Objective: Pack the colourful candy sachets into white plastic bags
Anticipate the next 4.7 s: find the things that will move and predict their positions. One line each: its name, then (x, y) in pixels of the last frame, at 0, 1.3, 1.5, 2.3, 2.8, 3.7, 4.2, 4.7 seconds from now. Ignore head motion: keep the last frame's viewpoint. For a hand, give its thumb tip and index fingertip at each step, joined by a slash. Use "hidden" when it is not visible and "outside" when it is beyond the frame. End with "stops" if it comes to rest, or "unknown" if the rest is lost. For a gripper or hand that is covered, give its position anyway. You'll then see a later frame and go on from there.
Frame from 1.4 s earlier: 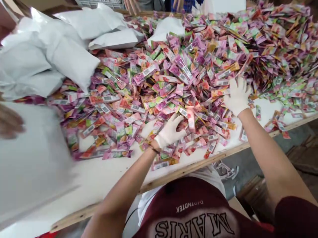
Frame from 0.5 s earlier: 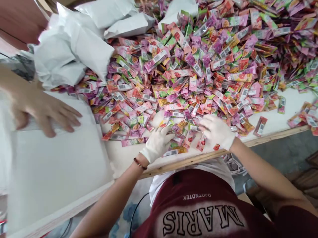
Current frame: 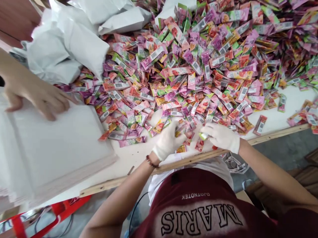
bunch of colourful candy sachets: (183, 134) (174, 148) (175, 155) (169, 120) (120, 129) (129, 111) (142, 115) (182, 114)
left hand: (185, 133)/(180, 129) (169, 153)/(172, 146) (169, 153)/(173, 150) (163, 128)/(160, 119) (124, 136)/(123, 129) (136, 117)/(130, 114) (148, 119)/(145, 119) (171, 116)/(175, 110)
right hand: (208, 136)/(199, 134) (190, 125)/(181, 119) (190, 127)/(184, 122) (182, 121)/(177, 112) (177, 126)/(171, 119) (168, 111)/(165, 103) (192, 123)/(191, 119) (195, 125)/(191, 118)

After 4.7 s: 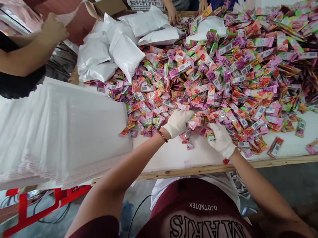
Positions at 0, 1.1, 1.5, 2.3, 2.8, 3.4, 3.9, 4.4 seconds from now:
bunch of colourful candy sachets: (198, 123) (169, 126) (187, 133) (190, 136) (176, 147) (198, 134) (186, 159) (191, 144)
white plastic bag: (94, 129) (94, 129) (94, 129) (94, 129) (94, 129) (106, 129) (166, 129) (160, 131)
left hand: (187, 123)/(191, 118) (174, 128)/(170, 127) (185, 130)/(179, 133) unknown
right hand: (209, 136)/(205, 128) (195, 136)/(192, 128) (191, 131)/(195, 133) (184, 150)/(186, 131) (171, 149)/(172, 146) (197, 143)/(198, 130) (193, 161)/(187, 145) (190, 154)/(190, 144)

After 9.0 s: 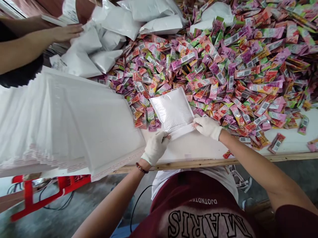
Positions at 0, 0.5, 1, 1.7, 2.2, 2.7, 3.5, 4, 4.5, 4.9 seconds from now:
white plastic bag: (173, 114) (166, 124) (120, 30) (127, 71) stops
bunch of colourful candy sachets: hidden hidden hidden hidden (220, 117) (219, 119) (225, 128) (222, 128) (214, 124) (216, 123)
left hand: (169, 138)/(168, 141) (173, 138)/(175, 135) (203, 105)/(201, 99) (186, 124)/(189, 120) (193, 114)/(198, 106) (214, 111)/(208, 114) (191, 113)/(192, 113) (193, 122)/(192, 119) (181, 127)/(182, 122) (178, 125)/(181, 125)
right hand: (193, 125)/(195, 128) (190, 132)/(190, 130) (214, 119)/(220, 107) (211, 128)/(204, 123) (221, 120)/(216, 113) (225, 122)/(221, 119) (230, 133)/(225, 124) (228, 132)/(223, 126) (218, 130)/(211, 121) (215, 126)/(212, 117)

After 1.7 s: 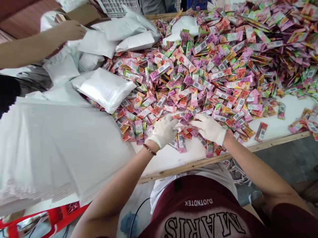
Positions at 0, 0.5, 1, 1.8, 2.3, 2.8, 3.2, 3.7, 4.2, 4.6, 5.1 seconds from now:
bunch of colourful candy sachets: hidden (203, 117) (205, 119) (211, 127) (209, 127) (200, 125) (202, 124) (211, 120) (199, 126) (196, 121) (191, 119)
left hand: (174, 130)/(177, 125) (177, 119)/(181, 111) (198, 112)/(194, 116) (175, 118)/(176, 118) (180, 126)/(180, 124) (169, 133)/(170, 128) (166, 131)/(169, 131) (167, 146)/(173, 145) (172, 149)/(176, 150) (171, 151)/(179, 149) (152, 135)/(159, 132)
right hand: (198, 129)/(191, 125) (205, 119)/(200, 114) (211, 121)/(207, 119) (218, 130)/(212, 122) (216, 130)/(210, 125) (205, 129)/(197, 122) (200, 126)/(197, 119) (209, 120)/(200, 117) (197, 130)/(188, 128) (191, 125)/(185, 124) (186, 127)/(183, 126)

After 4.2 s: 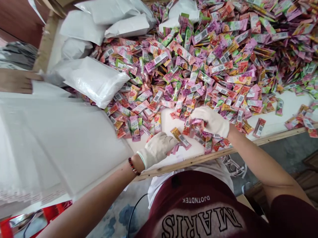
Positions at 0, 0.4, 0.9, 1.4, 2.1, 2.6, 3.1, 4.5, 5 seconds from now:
bunch of colourful candy sachets: (198, 123) (195, 117) (190, 116) (188, 124) (207, 104) (258, 96) (241, 106) (198, 96) (197, 100)
left hand: (169, 147)/(174, 147) (169, 148)/(177, 146) (148, 133)/(157, 129) (175, 144)/(182, 144) (206, 106)/(202, 104) (199, 101)/(196, 99) (210, 104)/(207, 104) (160, 106)/(157, 101) (163, 127)/(161, 115)
right hand: (196, 127)/(187, 124) (190, 122)/(183, 120) (185, 124)/(182, 122) (191, 125)/(190, 122) (217, 110)/(212, 109) (242, 99)/(246, 98) (228, 111)/(231, 108) (205, 100)/(196, 92) (203, 102)/(195, 98)

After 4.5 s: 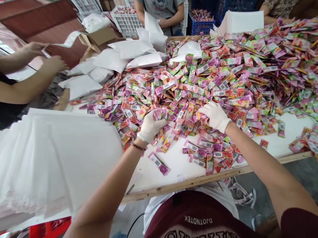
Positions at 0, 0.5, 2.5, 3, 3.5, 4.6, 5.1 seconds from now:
bunch of colourful candy sachets: (201, 116) (201, 119) (172, 158) (173, 147) (177, 148) (179, 154) (197, 147)
white plastic bag: (82, 155) (82, 155) (82, 155) (82, 155) (82, 155) (91, 161) (133, 148)
left hand: (166, 124)/(164, 119) (168, 143)/(167, 132) (161, 148)/(166, 135) unknown
right hand: (208, 120)/(199, 112) (206, 121)/(198, 117) (172, 160)/(169, 160) (169, 155)/(170, 149) (175, 155)/(177, 155) (173, 167)/(177, 162) (191, 157)/(192, 152)

